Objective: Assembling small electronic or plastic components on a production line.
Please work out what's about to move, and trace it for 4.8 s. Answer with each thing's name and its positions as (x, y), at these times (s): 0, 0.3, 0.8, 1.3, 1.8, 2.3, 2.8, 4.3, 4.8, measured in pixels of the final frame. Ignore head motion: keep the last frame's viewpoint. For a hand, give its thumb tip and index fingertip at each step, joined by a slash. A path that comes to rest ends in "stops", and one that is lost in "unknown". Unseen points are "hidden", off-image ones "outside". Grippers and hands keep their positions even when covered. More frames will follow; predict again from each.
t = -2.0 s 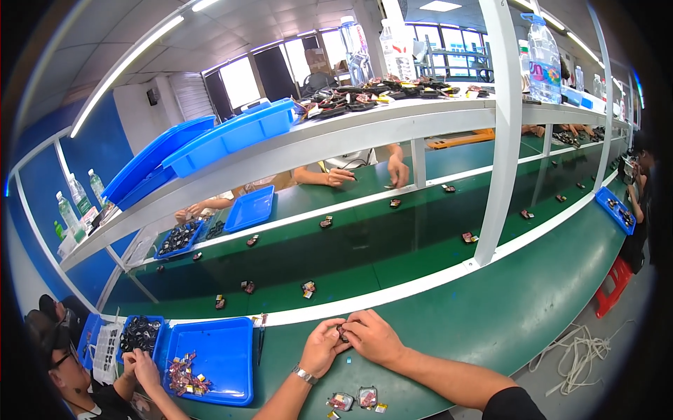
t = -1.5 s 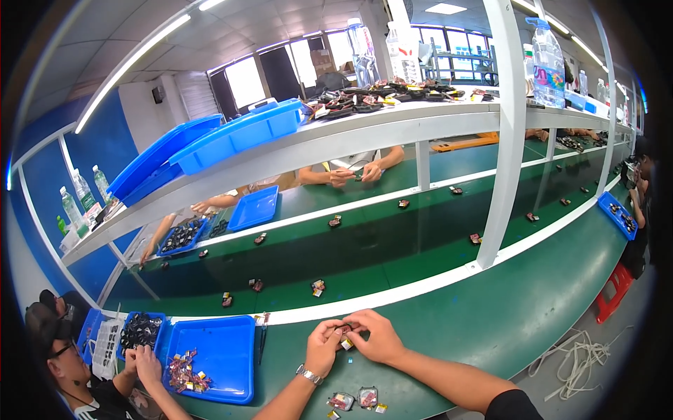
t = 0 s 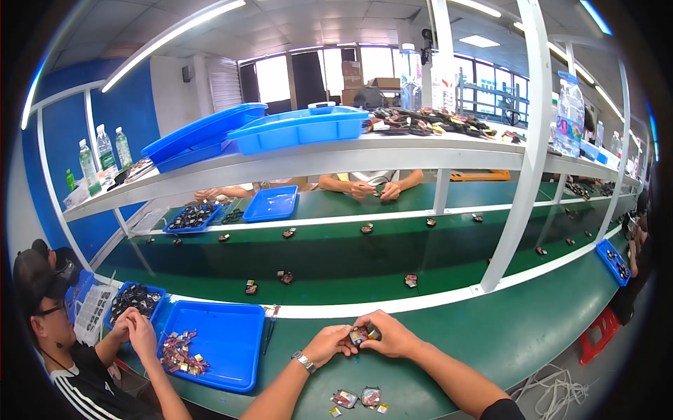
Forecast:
left hand: (347, 329)/(359, 334) (350, 329)/(356, 317) (353, 338)/(357, 323) (355, 341)/(360, 326) (353, 335)/(357, 326) stops

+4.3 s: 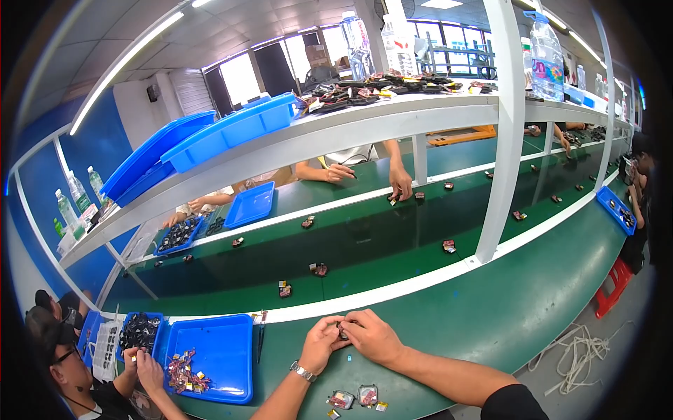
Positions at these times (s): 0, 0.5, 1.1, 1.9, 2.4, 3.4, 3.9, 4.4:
small black electronic module with battery: (344, 332) (344, 335) (345, 332) (401, 256) stops
small black electronic module with battery: (320, 270) (320, 270) (320, 270) (334, 267) (321, 347) (333, 336) (337, 337) (343, 334)
right hand: (349, 333)/(347, 326) (348, 332)/(347, 326) (349, 333)/(346, 326) (349, 269)/(359, 250) (361, 340)/(340, 308) (353, 336)/(352, 332) (354, 339)/(351, 333) (349, 339)/(346, 332)

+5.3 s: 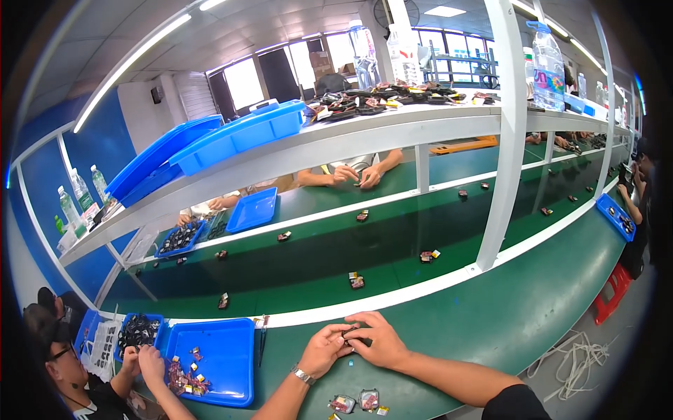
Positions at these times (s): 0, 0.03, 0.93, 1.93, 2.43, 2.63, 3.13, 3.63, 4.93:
small black electronic module with battery: (347, 336) (347, 336) (347, 335) (339, 340) (350, 339) (346, 337) (331, 290) (353, 287) (353, 287)
small black electronic module with battery: (356, 281) (356, 281) (356, 281) (356, 281) (356, 281) (356, 281) (356, 281) (381, 286) (344, 344)
right hand: (352, 343)/(347, 337) (352, 342)/(348, 337) (353, 339)/(350, 332) (352, 337)/(350, 331) (350, 335)/(348, 324) (351, 333)/(350, 323) (350, 274)/(358, 266) (386, 286)/(395, 269) (355, 341)/(352, 336)

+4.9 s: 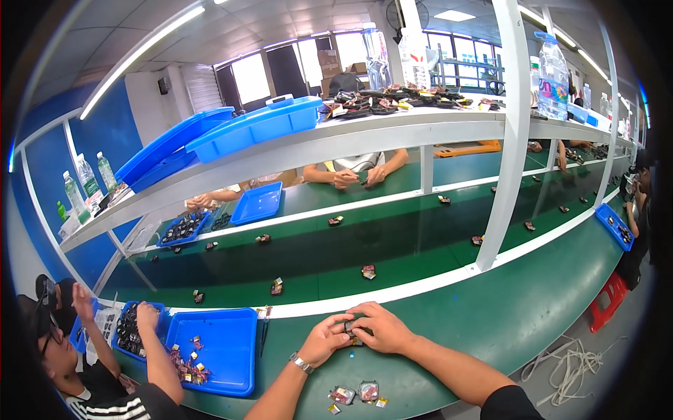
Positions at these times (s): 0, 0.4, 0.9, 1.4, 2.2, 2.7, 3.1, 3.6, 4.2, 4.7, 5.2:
left hand: (347, 334)/(351, 317) (347, 331)/(351, 319) (342, 329)/(349, 319) (345, 329)/(349, 319) (342, 328)/(344, 318) (343, 327)/(347, 316) (344, 328)/(348, 316) (345, 327)/(349, 316) (344, 327)/(346, 321) (346, 330)/(347, 318) (334, 319)/(334, 312)
right hand: (356, 334)/(354, 328) (357, 337)/(354, 333) (352, 336)/(349, 329) (352, 335)/(347, 328) (352, 335)/(345, 328) (354, 328)/(353, 323) (353, 331)/(352, 325) (356, 330)/(354, 322) (352, 329)/(351, 318) (353, 325)/(354, 315) (365, 261)/(376, 256)

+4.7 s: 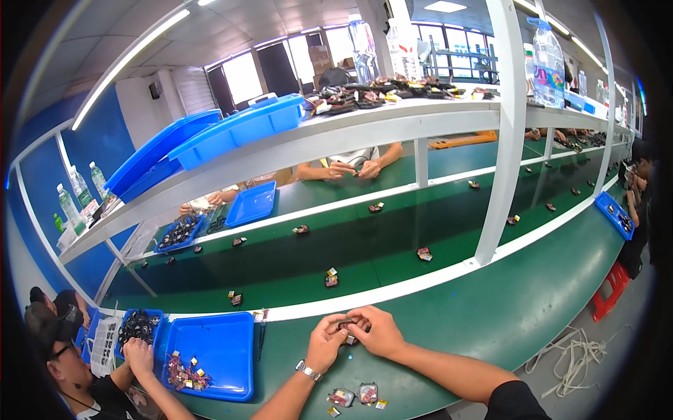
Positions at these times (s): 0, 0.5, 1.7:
small black electronic module with battery: (348, 327) hidden (396, 263)
small black electronic module with battery: (331, 278) (331, 278) (344, 331)
left hand: (344, 331)/(345, 319) (331, 320)/(332, 313) (343, 327)/(348, 318)
right hand: (351, 326)/(351, 316) (362, 260)/(372, 254) (355, 331)/(352, 323)

